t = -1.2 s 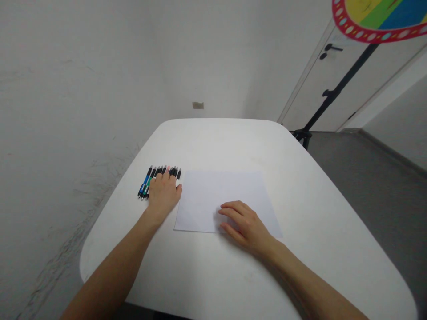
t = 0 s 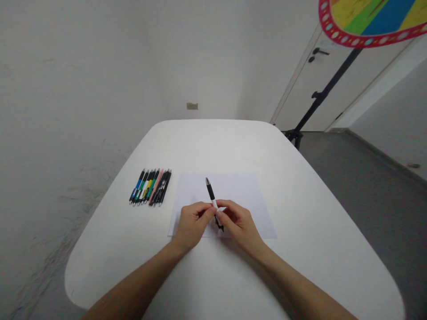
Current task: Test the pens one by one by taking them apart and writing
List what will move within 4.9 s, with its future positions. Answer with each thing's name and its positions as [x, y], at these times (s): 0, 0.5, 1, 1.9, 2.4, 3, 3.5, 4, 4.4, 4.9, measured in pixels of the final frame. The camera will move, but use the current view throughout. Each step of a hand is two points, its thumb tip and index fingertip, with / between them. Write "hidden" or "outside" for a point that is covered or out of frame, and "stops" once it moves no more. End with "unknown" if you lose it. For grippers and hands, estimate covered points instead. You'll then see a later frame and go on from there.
white pen barrel with black clip: [215, 204] [224, 208] [234, 203] [233, 193] [235, 198] stops
silver pen tip cone: [207, 180] [201, 199] hidden hidden hidden [206, 199] stops
black rubber pen grip: [210, 191] [210, 203] [216, 204] [217, 196] stops
left hand: [215, 207]/[216, 216] [203, 203]/[200, 197] [209, 206]/[206, 203] [211, 199]/[210, 195] [206, 200]/[208, 201] [208, 202]/[208, 196] [205, 198]/[208, 201] [205, 198]/[208, 206] [207, 199]/[208, 199] [208, 202]/[208, 196]
right hand: [217, 212]/[211, 206] [231, 209]/[225, 207] [228, 204]/[227, 199] [224, 194]/[225, 194] stops

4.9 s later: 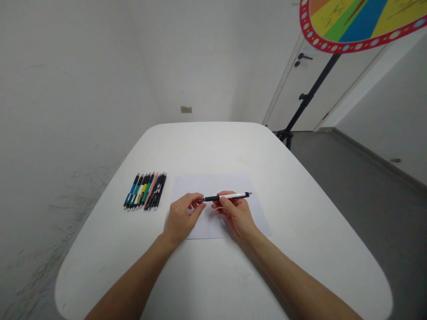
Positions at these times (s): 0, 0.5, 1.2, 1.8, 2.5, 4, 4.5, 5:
silver pen tip cone: [201, 200] hidden hidden hidden hidden [190, 200] [190, 199] hidden
left hand: [203, 203]/[203, 197] [201, 200]/[203, 201] [200, 201]/[202, 203] [206, 204]/[206, 205] [205, 204]/[205, 205] [189, 201]/[192, 200] [190, 201]/[191, 198] [203, 205]/[203, 200]

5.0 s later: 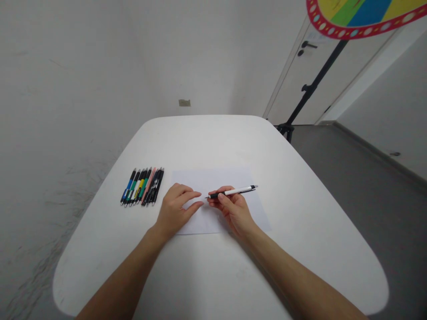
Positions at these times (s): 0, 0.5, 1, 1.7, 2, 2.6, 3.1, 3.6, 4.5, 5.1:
white pen barrel with black clip: [233, 192] [232, 193] [235, 192] [239, 195] [240, 195] [247, 192] [254, 189] [257, 189] [246, 191] [246, 191]
thin black ink refill: [206, 197] [207, 198] [207, 199] [210, 206] [210, 206] [211, 200] [210, 193] [203, 186] [211, 196] [212, 196]
black rubber pen grip: [217, 196] [217, 198] [219, 196] [223, 200] [224, 200] [231, 195] [239, 190] [240, 188] [231, 195] [231, 195]
left hand: [201, 201]/[201, 196] [203, 201]/[205, 201] [202, 200]/[203, 202] [208, 204]/[207, 207] [207, 204]/[208, 209] [204, 202]/[204, 205] [192, 195]/[195, 199] [186, 189]/[187, 193] [200, 197]/[201, 198] [203, 199]/[203, 198]
right hand: [219, 193]/[219, 193] [214, 200]/[219, 195] [216, 198]/[221, 194] [210, 204]/[221, 197] [211, 205]/[222, 199] [219, 198]/[228, 193] [226, 191]/[235, 189] [230, 187]/[236, 187] [219, 193]/[221, 195] [219, 193]/[221, 196]

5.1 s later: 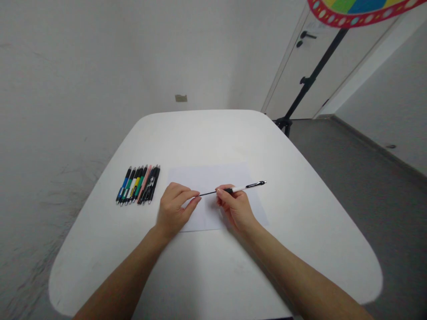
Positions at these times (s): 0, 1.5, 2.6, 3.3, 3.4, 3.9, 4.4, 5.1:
white pen barrel with black clip: [243, 187] [252, 183] [250, 184] [250, 184] [249, 184] [247, 184] [245, 184] [251, 183]
thin black ink refill: [208, 193] [216, 187] [215, 188] [215, 189] [215, 189] [215, 191] [214, 194] [202, 184]
black rubber pen grip: [228, 191] [237, 185] [235, 186] [235, 186] [235, 186] [232, 188] [231, 189] [236, 186]
left hand: [199, 195]/[200, 195] [197, 193]/[193, 197] [185, 195]/[187, 189] [189, 194]/[191, 190] [190, 195]/[191, 188] [209, 198]/[211, 196] [207, 197]/[209, 202] [198, 197]/[202, 199]
right hand: [216, 189]/[218, 192] [225, 183]/[227, 185] [224, 184]/[226, 187] [223, 184]/[224, 188] [223, 184]/[225, 187] [220, 187]/[221, 190] [219, 189]/[220, 190] [224, 184]/[227, 185]

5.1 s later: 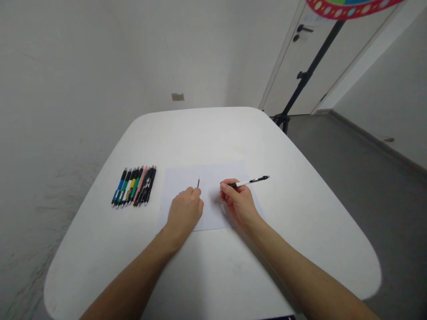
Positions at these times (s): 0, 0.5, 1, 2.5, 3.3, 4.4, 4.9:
white pen barrel with black clip: [247, 182] [247, 183] [237, 181] [231, 185] [238, 182] stops
black rubber pen grip: [232, 186] [233, 185] [222, 189] [200, 194] [200, 181] [206, 187] [206, 186]
left hand: [195, 197]/[199, 200] [199, 195]/[200, 198] [196, 192]/[194, 191] [201, 195]/[199, 193] [196, 187]/[197, 185] [210, 193]/[206, 200] [209, 194]/[207, 199]
right hand: [220, 184]/[223, 185] [220, 185]/[223, 185] [224, 179]/[224, 188] [224, 181]/[225, 187] [229, 178]/[231, 183] stops

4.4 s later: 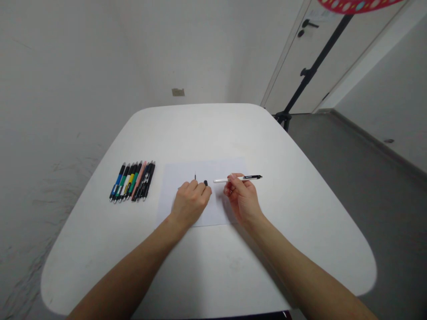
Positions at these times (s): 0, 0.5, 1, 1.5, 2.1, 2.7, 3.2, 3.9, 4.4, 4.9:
white pen barrel with black clip: [238, 179] [238, 179] [250, 173] [250, 173] [237, 180] [244, 175] [249, 170] [252, 172] [250, 174] [238, 177]
left hand: [209, 190]/[205, 196] [208, 190]/[206, 196] [201, 187]/[198, 187] [219, 214]/[220, 193] [205, 197]/[203, 187] [202, 195]/[203, 189] [208, 201]/[209, 192] [214, 207]/[216, 198] [227, 213]/[229, 197] [237, 206]/[229, 192]
right hand: [228, 174]/[232, 179] [229, 174]/[232, 179] [240, 168]/[245, 174] [238, 169]/[244, 175] [226, 183]/[228, 187] [231, 177]/[234, 181] [235, 172]/[237, 177] [241, 177]/[243, 170] [240, 180]/[241, 166] [236, 182]/[235, 168]

